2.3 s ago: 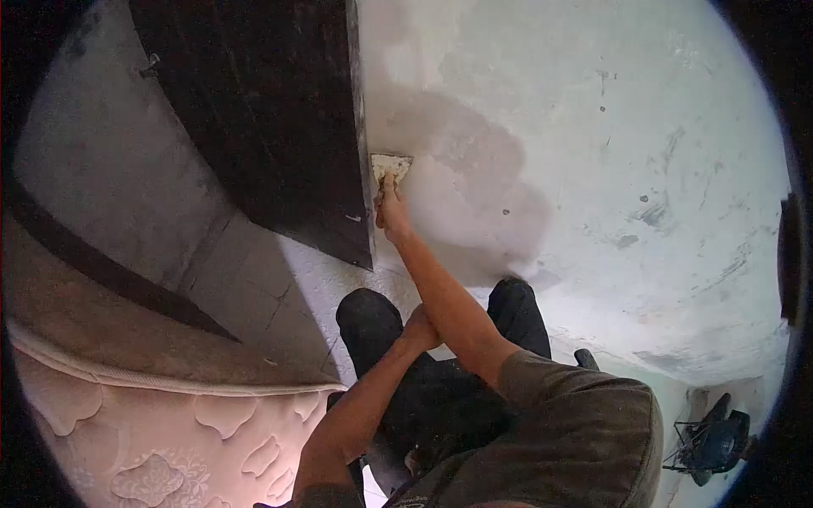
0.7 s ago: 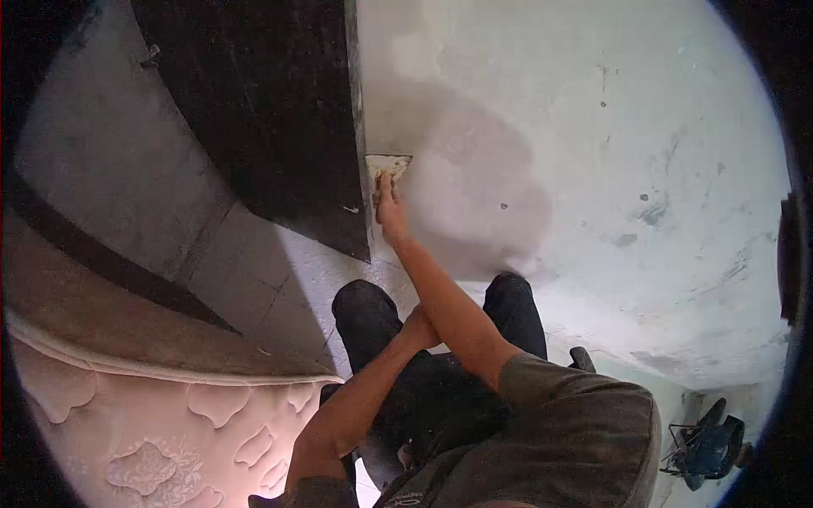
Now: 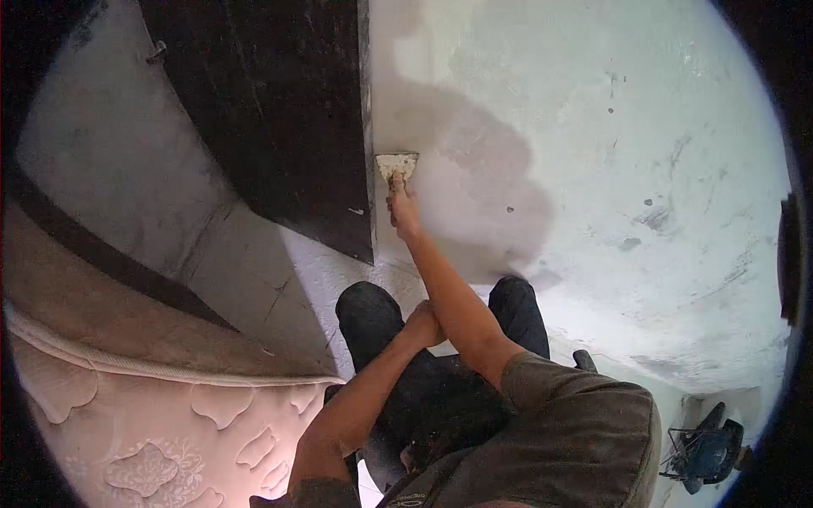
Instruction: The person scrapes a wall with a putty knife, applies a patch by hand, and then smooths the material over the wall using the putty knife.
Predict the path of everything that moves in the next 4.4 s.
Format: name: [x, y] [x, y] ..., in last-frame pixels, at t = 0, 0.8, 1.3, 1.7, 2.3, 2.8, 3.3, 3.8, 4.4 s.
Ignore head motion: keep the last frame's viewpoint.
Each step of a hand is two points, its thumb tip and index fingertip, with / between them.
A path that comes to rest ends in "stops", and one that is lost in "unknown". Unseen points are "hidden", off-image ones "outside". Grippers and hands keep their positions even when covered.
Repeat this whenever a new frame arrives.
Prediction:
putty knife with wooden handle: [396, 174] [399, 159] [396, 172] [395, 173] [395, 175] [419, 162] [397, 174] [395, 177] [408, 169]
right hand: [398, 172]/[391, 192] [402, 156]/[379, 168] [397, 168]/[386, 189] [397, 170]/[383, 185] [396, 171]/[384, 178] [421, 160]/[404, 172] [398, 169]/[390, 189] [397, 171]/[386, 194] [410, 167]/[396, 185]

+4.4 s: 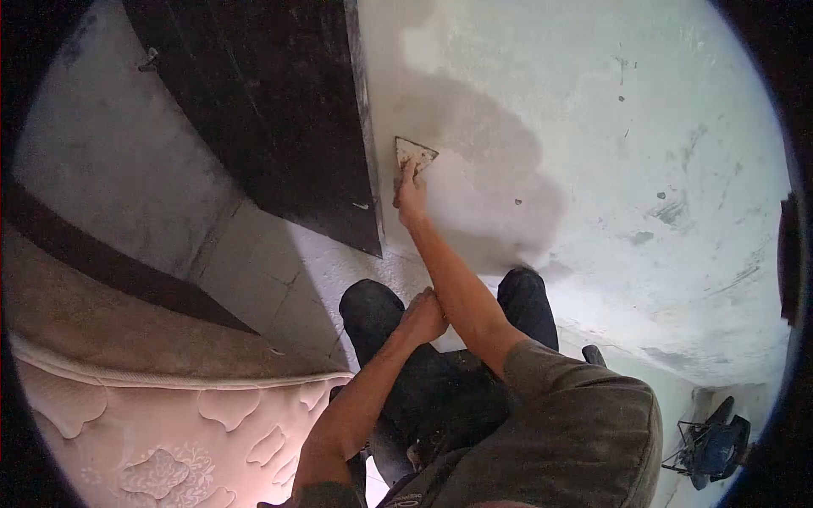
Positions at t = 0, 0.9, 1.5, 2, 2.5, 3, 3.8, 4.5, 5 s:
right hand: [412, 161]/[399, 179] [401, 169]/[393, 190] [397, 165]/[386, 177] [397, 160]/[382, 173] [399, 167]/[392, 183] [399, 167]/[393, 183] [399, 168]/[394, 187] [396, 167]/[385, 185] [399, 163]/[388, 176]

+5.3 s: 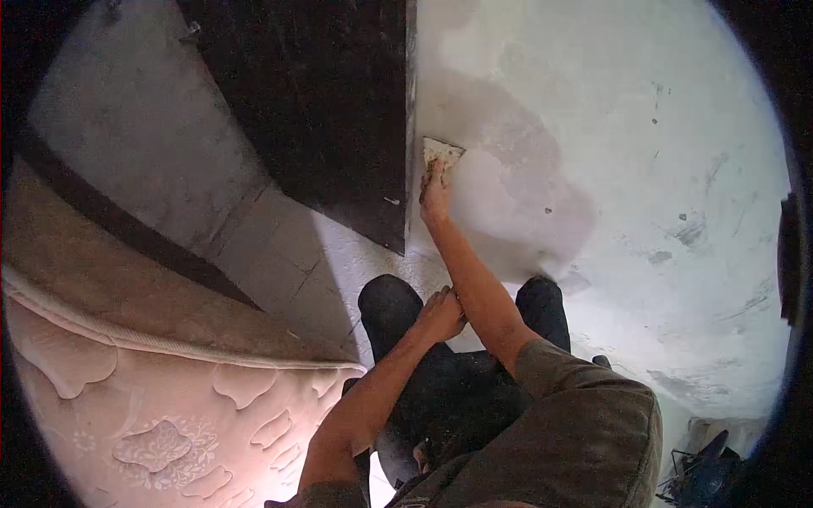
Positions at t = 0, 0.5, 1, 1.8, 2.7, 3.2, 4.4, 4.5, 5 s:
putty knife with wooden handle: [438, 161] [456, 184] [455, 177] [452, 173] [449, 168] [453, 172] [447, 161] [446, 161] [454, 169]
left hand: [463, 315]/[463, 300] [494, 332]/[492, 320] [490, 318]/[487, 305] [488, 316]/[486, 303] [473, 313]/[471, 297] [490, 320]/[485, 303] [474, 312]/[470, 294] [472, 312]/[468, 293] [487, 318]/[483, 303]
right hand: [439, 160]/[427, 171] [457, 183]/[452, 203] [456, 178]/[466, 195] [453, 174]/[453, 187] [452, 168]/[445, 183] [457, 171]/[452, 177] [450, 159]/[437, 178] [451, 160]/[437, 178] [456, 166]/[446, 187]

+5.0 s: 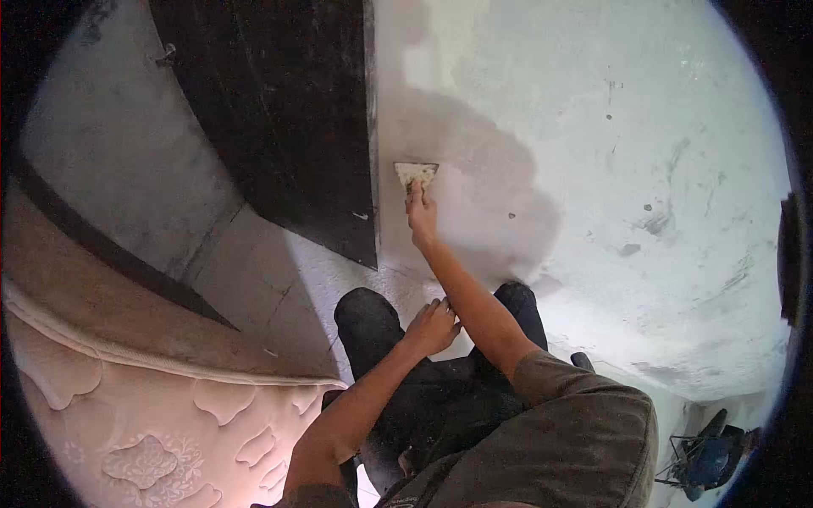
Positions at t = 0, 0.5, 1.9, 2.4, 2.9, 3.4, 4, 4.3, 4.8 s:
putty knife with wooden handle: [415, 182] [413, 184] [428, 186] [450, 264] [439, 280] [472, 209] [442, 151] [432, 152] [430, 145]
left hand: [458, 324]/[453, 310] [459, 323]/[454, 308] [461, 329]/[458, 316] [446, 307]/[439, 299] [433, 281]/[417, 294] [440, 288]/[431, 292] [447, 292]/[438, 295] [449, 295]/[441, 295] [454, 299]/[446, 298]
right hand: [417, 179]/[409, 200] [414, 182]/[412, 205] [429, 185]/[418, 206] [442, 272]/[451, 273] [443, 289]/[447, 298] [478, 222]/[482, 222] [457, 150]/[467, 151] [442, 148]/[454, 145] [443, 143]/[444, 137]

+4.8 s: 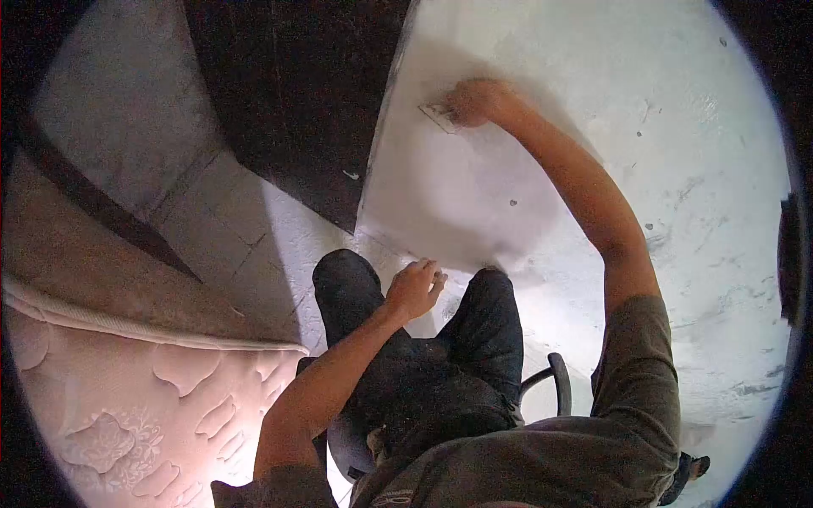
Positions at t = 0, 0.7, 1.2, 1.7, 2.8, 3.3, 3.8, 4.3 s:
right hand: [462, 114]/[462, 109] [462, 112]/[463, 108] [462, 111]/[463, 106] [463, 116]/[461, 109] [469, 112]/[468, 107] [470, 114]/[465, 109] [473, 117]/[477, 114] [477, 124]/[481, 122]

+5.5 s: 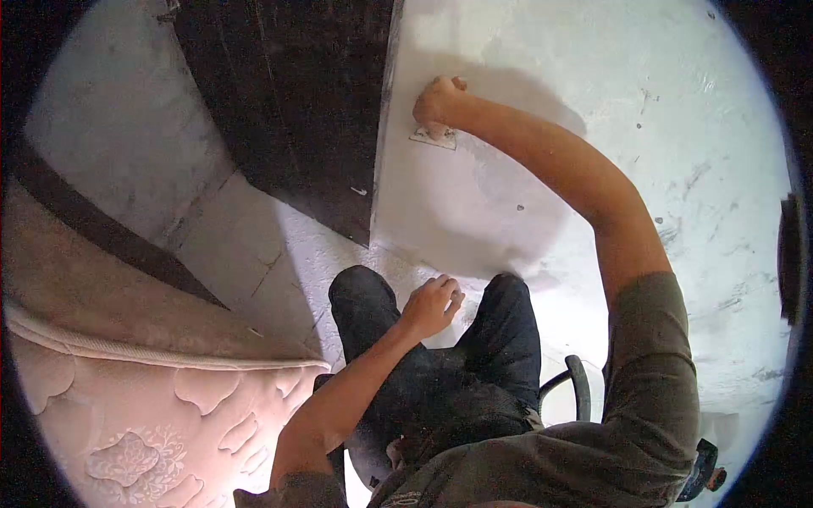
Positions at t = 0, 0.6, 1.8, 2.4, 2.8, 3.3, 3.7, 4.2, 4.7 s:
putty knife with wooden handle: [437, 127] [437, 125] [439, 122] [436, 126] [444, 132] [443, 120] [441, 122] [443, 125] [499, 151]
right hand: [446, 131]/[443, 117] [437, 130]/[434, 124] [448, 131]/[440, 121] [441, 135]/[428, 124] [450, 145]/[445, 135] [447, 128]/[435, 119] [437, 130]/[432, 124] [454, 136]/[448, 126] [501, 162]/[502, 161]

